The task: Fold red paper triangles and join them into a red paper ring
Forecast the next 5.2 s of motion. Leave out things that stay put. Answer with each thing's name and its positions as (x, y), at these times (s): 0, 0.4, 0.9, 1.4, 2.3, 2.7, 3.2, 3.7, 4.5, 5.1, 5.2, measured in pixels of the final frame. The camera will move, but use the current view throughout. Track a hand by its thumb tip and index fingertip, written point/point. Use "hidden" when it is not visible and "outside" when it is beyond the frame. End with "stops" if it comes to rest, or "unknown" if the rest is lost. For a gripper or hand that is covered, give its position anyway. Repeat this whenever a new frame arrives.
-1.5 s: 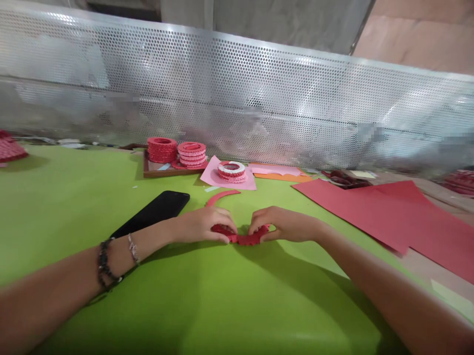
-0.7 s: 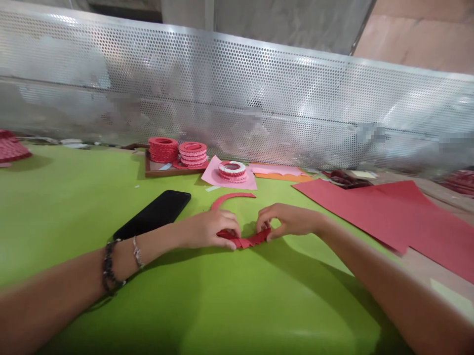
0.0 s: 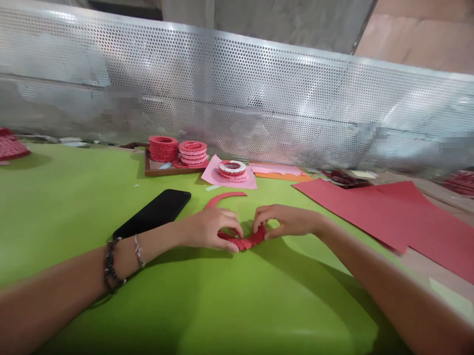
red folded paper ring: (243, 244) (239, 243) (237, 240) (231, 241) (230, 238) stops
left hand: (236, 251)/(239, 239) (216, 239)/(222, 232) (226, 243)/(225, 239) (218, 255)/(232, 235) (209, 248)/(221, 232) (211, 240)/(214, 235) (211, 243)/(217, 234) (204, 241)/(218, 229) (213, 237)/(216, 233) stops
right hand: (265, 238)/(254, 237) (254, 250)/(246, 235) (246, 247)/(245, 244) (256, 243)/(247, 239) (241, 247)/(237, 234) (238, 245)/(236, 241) (243, 241)/(238, 238) stops

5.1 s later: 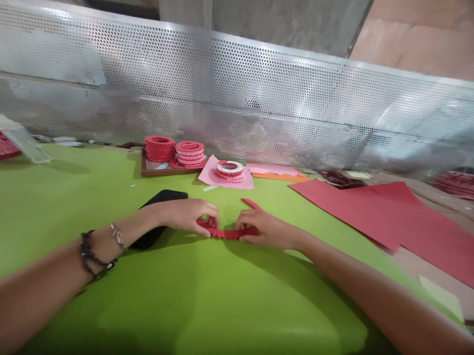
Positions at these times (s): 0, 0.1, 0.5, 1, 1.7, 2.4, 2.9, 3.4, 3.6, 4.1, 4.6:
red folded paper ring: (225, 235) (225, 235) (225, 235) (224, 235) (224, 235) (224, 235) (225, 233) (224, 232) (224, 228) (225, 229) (229, 223)
left hand: (210, 236)/(214, 233) (209, 236)/(213, 233) (208, 236)/(214, 233) (203, 237)/(210, 231) (205, 236)/(209, 231) (205, 235)/(210, 230) (208, 234)/(209, 229) (207, 236)/(211, 229) (201, 230)/(206, 223) (205, 227)/(206, 226) (202, 231)/(212, 220)
right hand: (241, 240)/(238, 238) (240, 240)/(238, 239) (240, 241)/(238, 238) (244, 240)/(240, 238) (244, 240)/(241, 239) (243, 241)/(239, 238) (240, 240)/(237, 237) (242, 236)/(238, 234) (247, 232)/(243, 229) (243, 233)/(242, 230) (252, 226)/(247, 223)

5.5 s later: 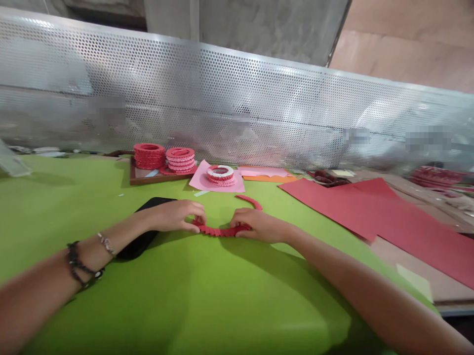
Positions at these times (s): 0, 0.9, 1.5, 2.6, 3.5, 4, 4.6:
red folded paper ring: (221, 233) (219, 236) (229, 218) (223, 211) (224, 212) (225, 212) (219, 220)
left hand: (201, 230)/(201, 230) (200, 239)/(205, 233) (203, 207)/(208, 206) (196, 180)/(193, 172) (204, 191)/(204, 187) (206, 194)/(206, 191) (205, 190)/(208, 181)
right hand: (235, 236)/(233, 235) (239, 241)/(229, 234) (247, 207)/(249, 201) (252, 195)/(249, 193) (247, 199)/(247, 201) (246, 200)/(247, 203) (240, 205)/(239, 207)

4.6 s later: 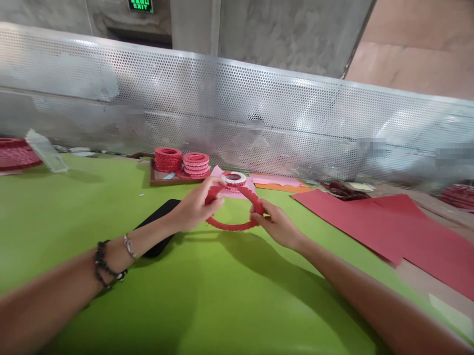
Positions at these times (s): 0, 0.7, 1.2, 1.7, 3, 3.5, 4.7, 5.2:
red folded paper ring: (233, 227) (239, 227) (242, 228) (239, 235) (241, 233) (240, 235) (241, 218) (242, 217)
left hand: (222, 196)/(225, 187) (232, 195)/(242, 212) (239, 203)/(239, 220) (232, 195)/(227, 206) (234, 200)/(234, 220) (231, 202)/(233, 208) (235, 218)/(242, 223) (237, 219)/(245, 220)
right hand: (254, 213)/(253, 214) (256, 209)/(246, 207) (256, 208)/(248, 206) (259, 200)/(254, 199) (255, 211)/(247, 207) (254, 211)/(247, 208) (251, 218)/(244, 220) (252, 218)/(244, 219)

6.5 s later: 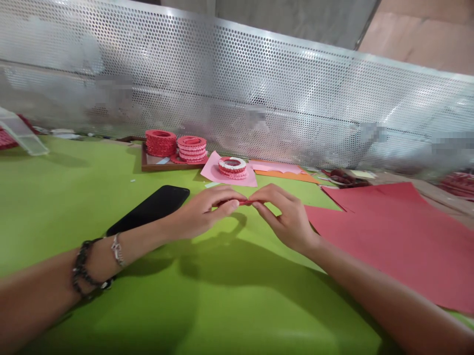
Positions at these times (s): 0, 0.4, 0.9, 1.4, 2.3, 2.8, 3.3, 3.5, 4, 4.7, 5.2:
red folded paper ring: (244, 202) (240, 230) (238, 228) (244, 232) (242, 231) (242, 232) (244, 230) (242, 230) (241, 222) (244, 209) (247, 206)
left hand: (239, 202)/(249, 205) (234, 195)/(241, 185) (231, 192)/(231, 179) (235, 199)/(240, 199) (228, 189)/(225, 180) (228, 193)/(235, 187) (233, 204)/(243, 193) (233, 196)/(238, 208) (234, 202)/(241, 217) (235, 210)/(240, 217) (238, 213)/(244, 214)
right hand: (255, 202)/(247, 205) (256, 198)/(250, 194) (256, 198)/(249, 192) (255, 200)/(247, 194) (256, 199)/(246, 189) (254, 205)/(244, 194) (260, 204)/(250, 193) (259, 204)/(249, 196) (253, 207)/(248, 209) (255, 211)/(250, 214) (255, 211)/(251, 214)

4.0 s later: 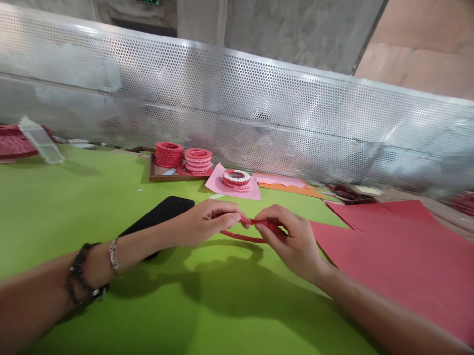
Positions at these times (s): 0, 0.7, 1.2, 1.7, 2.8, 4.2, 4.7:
red folded paper ring: (247, 237) (250, 224) (253, 221) (254, 220) (252, 222) (250, 227) (246, 205)
left hand: (240, 216)/(247, 231) (241, 224)/(245, 231) (244, 227)/(249, 228) (246, 225)/(249, 229) (247, 225)/(247, 227) (246, 225)/(247, 232) (240, 207)/(240, 198)
right hand: (259, 222)/(254, 224) (261, 225)/(256, 229) (261, 226)/(257, 229) (261, 224)/(257, 227) (259, 224)/(255, 225) (257, 227)/(250, 227) (266, 212)/(257, 204)

